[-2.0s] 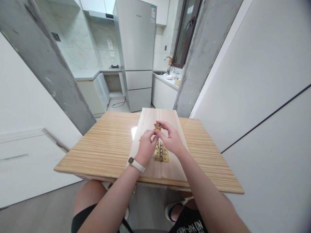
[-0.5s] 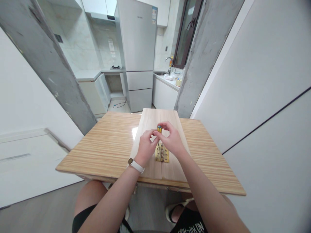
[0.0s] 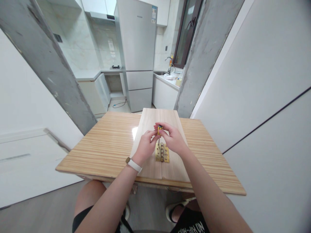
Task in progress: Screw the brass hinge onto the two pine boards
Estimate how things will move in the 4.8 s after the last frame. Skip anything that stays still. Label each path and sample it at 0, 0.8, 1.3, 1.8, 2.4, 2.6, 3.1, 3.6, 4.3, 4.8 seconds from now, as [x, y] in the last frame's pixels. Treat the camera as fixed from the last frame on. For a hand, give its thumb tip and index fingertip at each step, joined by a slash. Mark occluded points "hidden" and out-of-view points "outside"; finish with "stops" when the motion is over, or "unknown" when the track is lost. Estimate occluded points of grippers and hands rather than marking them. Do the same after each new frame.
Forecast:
right hand: [159, 130]/[155, 124] [157, 130]/[159, 129] [157, 131]/[156, 124] [160, 129]/[155, 125] [158, 128]/[161, 128] [158, 128]/[162, 128] [161, 129]/[156, 123] [162, 128]/[158, 124] [157, 129]/[162, 130] [159, 130]/[156, 124]

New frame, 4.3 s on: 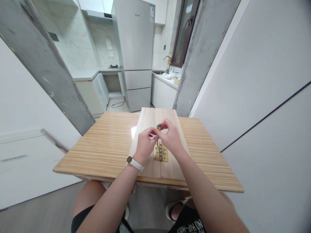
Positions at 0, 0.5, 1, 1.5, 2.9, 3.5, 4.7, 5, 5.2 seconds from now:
right hand: [155, 128]/[160, 129] [157, 129]/[155, 123] [159, 129]/[155, 125] [156, 130]/[158, 129] [158, 130]/[156, 125] [155, 129]/[159, 129] [157, 130]/[154, 126] [155, 130]/[157, 127] [155, 129]/[158, 128]

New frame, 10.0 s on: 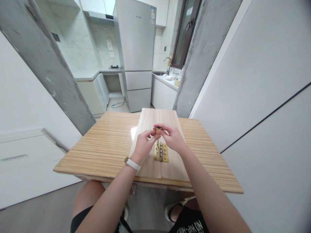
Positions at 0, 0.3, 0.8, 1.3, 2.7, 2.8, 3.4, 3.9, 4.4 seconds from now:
yellow and black screwdriver: [158, 134] [158, 133] [158, 131] [157, 133] [158, 132] [158, 131] [158, 133] [160, 132] [170, 133]
left hand: [159, 136]/[159, 135] [160, 136]/[158, 134] [159, 135]/[158, 135] [159, 134]/[159, 134] [159, 135]/[159, 136] [159, 135]/[159, 134] [159, 136]/[159, 135] [156, 142]/[158, 137] [153, 144]/[155, 146]
right hand: [159, 131]/[153, 127] [158, 130]/[155, 126] [157, 131]/[156, 127] [158, 130]/[154, 124] [157, 131]/[156, 126] [157, 131]/[156, 125] [158, 133]/[155, 129] [159, 132]/[159, 128] [171, 131]/[172, 127]

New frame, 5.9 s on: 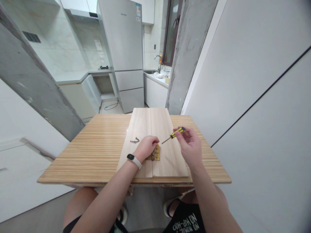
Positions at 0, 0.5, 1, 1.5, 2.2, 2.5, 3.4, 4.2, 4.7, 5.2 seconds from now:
yellow and black screwdriver: [174, 135] [164, 132] [162, 132] [160, 130] [159, 130] stops
left hand: [156, 143]/[159, 143] [156, 144]/[160, 139] [156, 144]/[160, 140] [155, 144]/[160, 141] [156, 144]/[159, 141] [156, 144]/[159, 140] [156, 144]/[159, 141] [156, 144]/[160, 141] [159, 137]/[158, 132] [160, 131]/[160, 130]
right hand: [177, 133]/[178, 129] [166, 128]/[167, 126] [163, 127]/[165, 124] [158, 126]/[159, 122] [156, 123]/[157, 122] [164, 119]/[157, 121] [161, 119]/[155, 124] [158, 124]/[156, 120] [157, 125]/[155, 120] [155, 125]/[155, 120]

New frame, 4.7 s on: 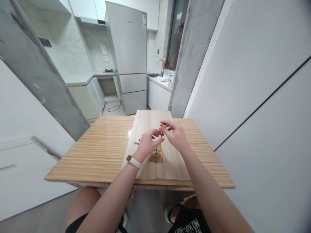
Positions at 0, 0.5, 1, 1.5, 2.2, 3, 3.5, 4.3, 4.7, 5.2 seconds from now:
left hand: [163, 139]/[162, 134] [164, 133]/[164, 132] [163, 135]/[166, 131] [163, 136]/[163, 132] [164, 136]/[167, 134] [163, 137]/[164, 131] [163, 137]/[163, 134] [162, 137]/[167, 132] [163, 138]/[163, 127] [161, 138]/[162, 134]

